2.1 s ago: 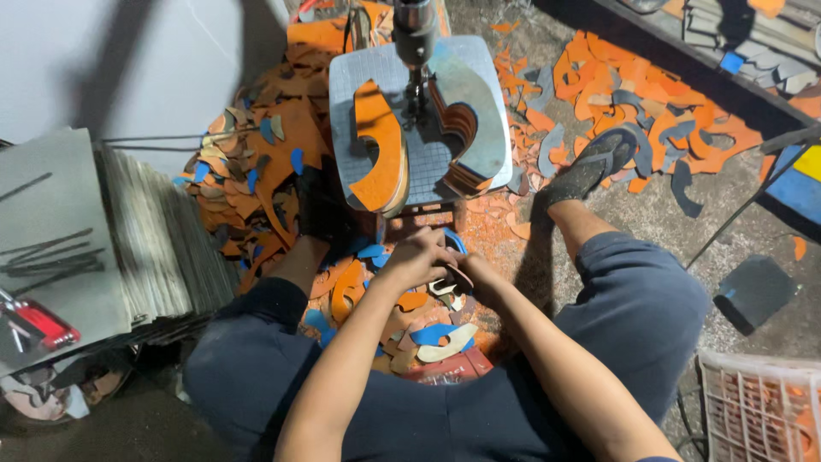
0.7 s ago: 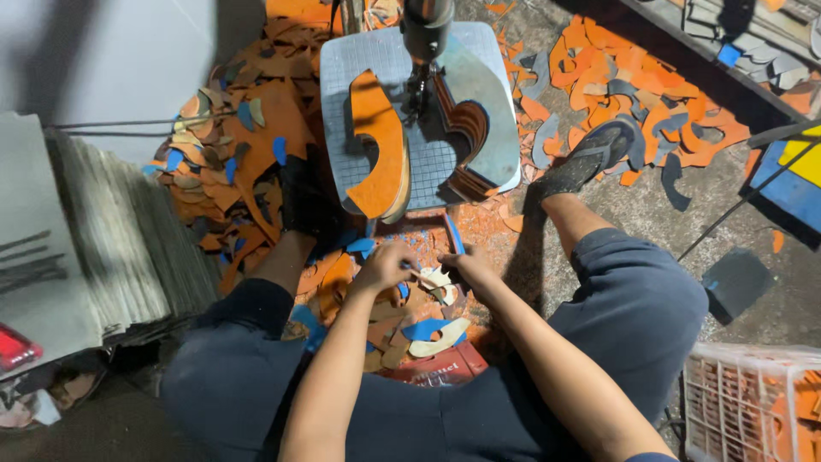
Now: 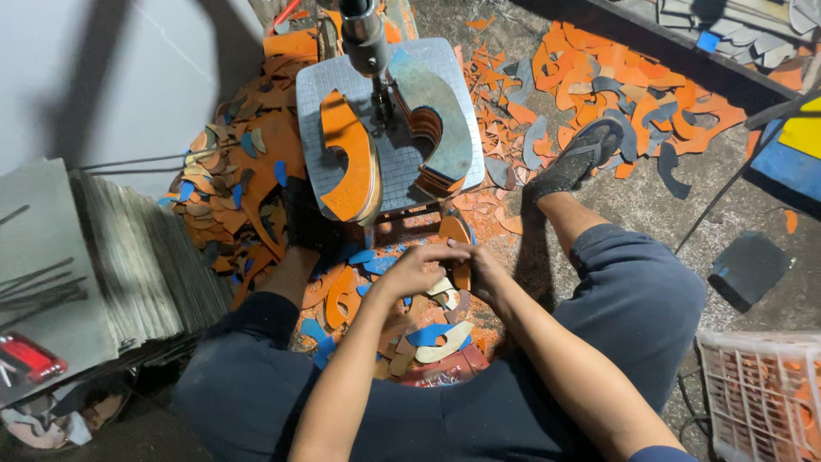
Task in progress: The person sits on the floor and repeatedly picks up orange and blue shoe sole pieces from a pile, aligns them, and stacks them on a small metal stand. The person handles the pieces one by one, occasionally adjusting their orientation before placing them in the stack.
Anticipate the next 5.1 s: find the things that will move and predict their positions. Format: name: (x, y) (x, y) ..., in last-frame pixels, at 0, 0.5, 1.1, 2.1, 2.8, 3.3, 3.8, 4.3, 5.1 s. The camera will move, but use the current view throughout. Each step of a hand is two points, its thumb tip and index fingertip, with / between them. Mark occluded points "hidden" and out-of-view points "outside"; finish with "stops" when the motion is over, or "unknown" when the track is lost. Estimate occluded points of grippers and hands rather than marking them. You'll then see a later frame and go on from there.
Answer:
stack of curved orange, blue and cream sole pieces: (458, 246) (450, 252) (457, 236) (452, 235) (461, 228) (464, 222) (410, 260) (425, 256) (430, 243)
curved blue sole piece: (430, 334) (430, 334) (430, 334) (430, 334) (430, 334) (430, 334) (430, 334) (439, 331) (398, 270)
left hand: (440, 269)/(460, 253) (432, 250)/(428, 215) (451, 255)/(448, 242) (389, 257)/(391, 252) (444, 282)/(433, 255) (445, 265)/(441, 249) (397, 260)/(382, 234) (432, 339)/(422, 312) (377, 280)/(369, 278)
right hand: (453, 241)/(443, 247) (452, 225)/(426, 245) (466, 230)/(447, 236) (438, 243)/(448, 257) (449, 239)/(453, 253) (450, 233)/(455, 234) (408, 282)/(411, 280) (415, 274)/(418, 259) (420, 264)/(426, 263)

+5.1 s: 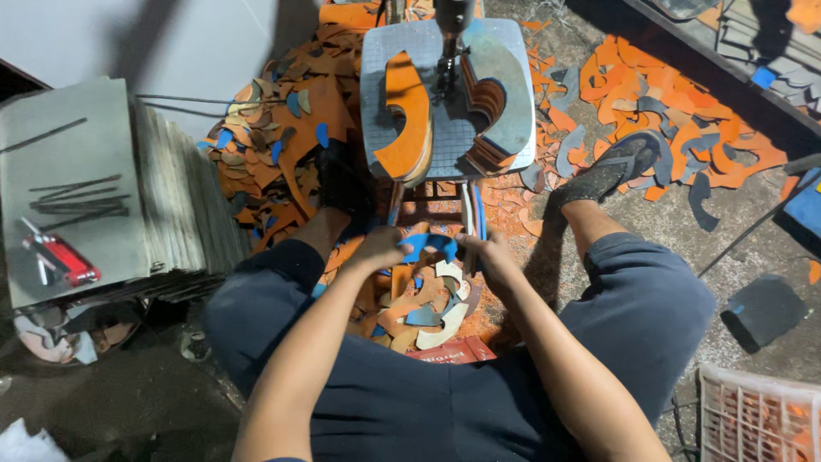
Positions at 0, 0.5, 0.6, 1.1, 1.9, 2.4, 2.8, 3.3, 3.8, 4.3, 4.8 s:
stack of curved orange, blue and cream sole pieces: (472, 218) (473, 212) (471, 211) (460, 226) (469, 221) (465, 226) (447, 222) (433, 229) stops
curved blue sole piece: (428, 245) (425, 234) (424, 232) (432, 232) (458, 215) hidden hidden hidden hidden hidden hidden
left hand: (409, 251)/(400, 248) (408, 239)/(402, 227) (412, 231)/(404, 219) (407, 209)/(406, 201) (421, 232)/(439, 226) (447, 232)/(447, 215) (427, 213)/(435, 213) (424, 218)/(438, 218) (436, 216)/(446, 222) (425, 211)/(439, 220) (424, 208)/(445, 228)
right hand: (460, 237)/(464, 238) (458, 235)/(465, 219) (460, 234)/(465, 221) (465, 241)/(456, 234) (468, 230)/(464, 229) (465, 233)/(457, 227) (445, 262)/(450, 222) (426, 268)/(437, 259) (424, 279)/(426, 266) (424, 280)/(423, 250) (424, 272)/(426, 264)

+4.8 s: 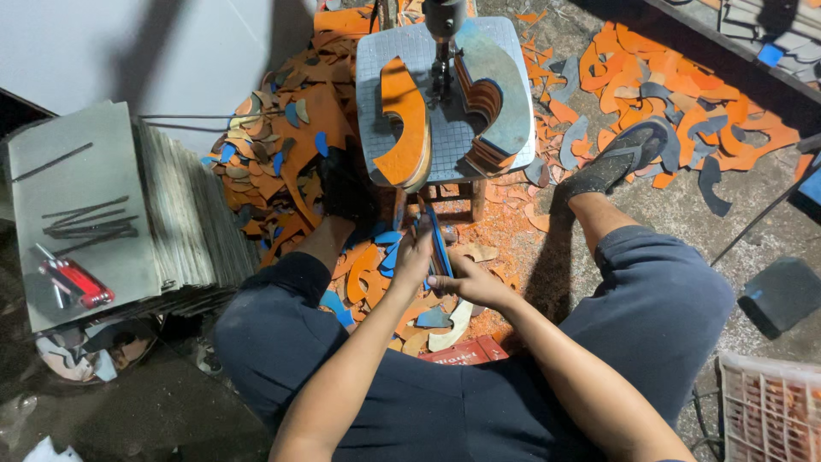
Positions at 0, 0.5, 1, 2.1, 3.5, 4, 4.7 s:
stack of curved orange, blue and cream sole pieces: (434, 241) (434, 258) (434, 258) (427, 254) (366, 207) (369, 129) (388, 144)
left hand: (424, 218)/(446, 236) (420, 218)/(425, 222) (418, 217)/(429, 220) (406, 214)/(409, 207) (334, 141)/(335, 144) (391, 106)/(362, 113) (409, 106)/(389, 108)
right hand: (428, 281)/(429, 273) (430, 281)/(429, 278) (425, 285)/(428, 279) (426, 287)/(427, 278) (371, 261)/(380, 222) (358, 193)/(361, 170) (388, 260)/(387, 265)

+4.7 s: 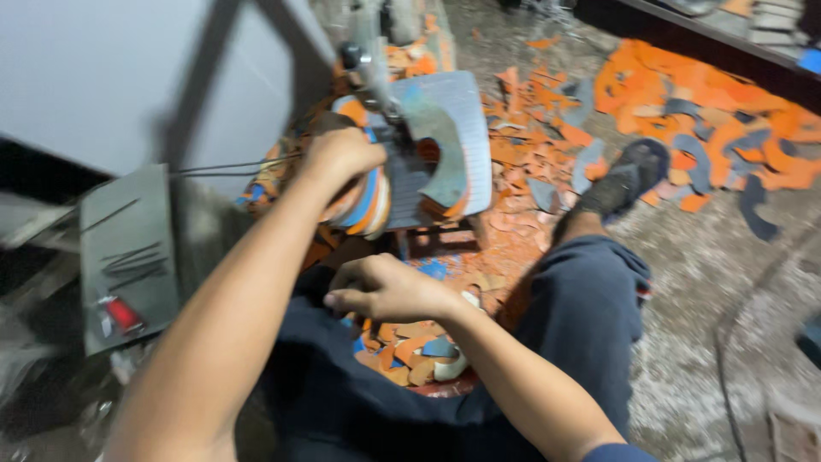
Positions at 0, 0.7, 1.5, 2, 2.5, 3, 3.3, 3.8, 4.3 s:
stack of curved orange, blue and cream sole pieces: (359, 186) (351, 192) (352, 154) (359, 147) (330, 154) stops
bunch of curved blue and orange sole pieces: hidden hidden hidden hidden hidden hidden hidden (365, 259) (318, 243)
left hand: (375, 151)/(362, 152) (382, 145)/(346, 144) (379, 185)/(316, 122) (364, 171)/(322, 105) (365, 200)/(320, 160) (393, 282)/(391, 274) (390, 294)/(391, 288) (375, 270)/(371, 289) (312, 229)/(332, 234)
right hand: (329, 301)/(336, 304) (374, 320)/(374, 313) (370, 319)/(375, 308) (378, 315)/(383, 300) (416, 307)/(431, 307) (408, 294)/(415, 281) (417, 296)/(415, 266) (380, 264)/(388, 252) (316, 264)/(313, 235)

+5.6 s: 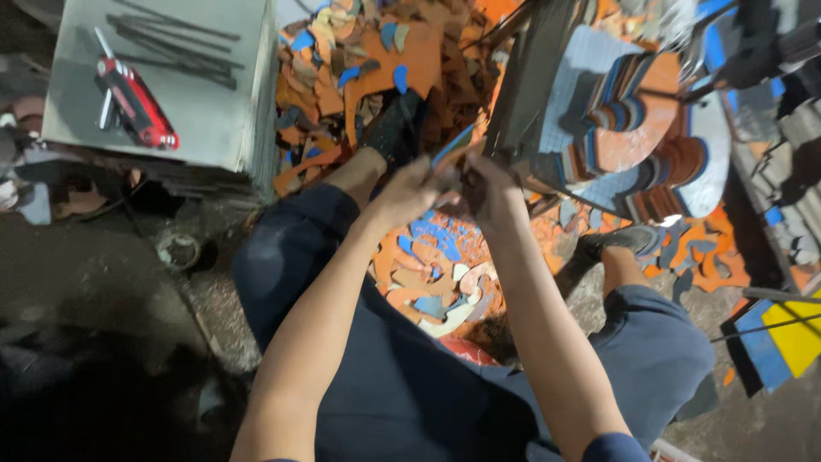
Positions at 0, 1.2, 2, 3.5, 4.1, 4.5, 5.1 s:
bunch of curved blue and orange sole pieces: (452, 157) (410, 135) (384, 104) (411, 123) (407, 121) (448, 168) (433, 184)
left hand: (451, 169)/(448, 176) (410, 143)/(406, 158) (392, 122)/(374, 122) (410, 139)/(397, 146) (408, 138)/(399, 143) (439, 179)/(428, 174) (433, 189)/(433, 181)
right hand: (476, 153)/(470, 154) (448, 191)/(451, 186) (418, 201)/(414, 184) (441, 163)/(441, 165) (425, 224)/(429, 226) (454, 196)/(451, 190) (454, 184)/(459, 169)

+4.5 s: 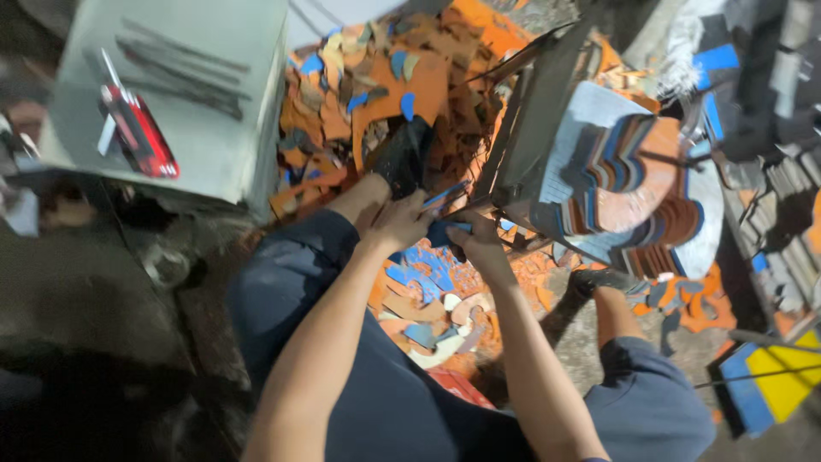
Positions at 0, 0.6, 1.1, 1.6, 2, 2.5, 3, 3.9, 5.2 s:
bunch of curved blue and orange sole pieces: (443, 201) (427, 216) (414, 200) (424, 202) (432, 208) (402, 182) (403, 178) (395, 161) (424, 186)
left hand: (434, 212)/(422, 207) (428, 222)/(428, 213) (403, 201)/(411, 207) (419, 209)/(415, 205) (435, 215)/(429, 219) (409, 197)/(399, 195) (409, 199)/(395, 193) (410, 179)/(391, 164) (427, 203)/(411, 194)
right hand: (448, 229)/(445, 223) (448, 217)/(453, 202) (426, 282)/(444, 274) (463, 241)/(455, 232) (448, 213)/(456, 197) (408, 298)/(415, 282) (421, 256)/(428, 260) (401, 242)/(401, 237) (436, 212)/(434, 205)

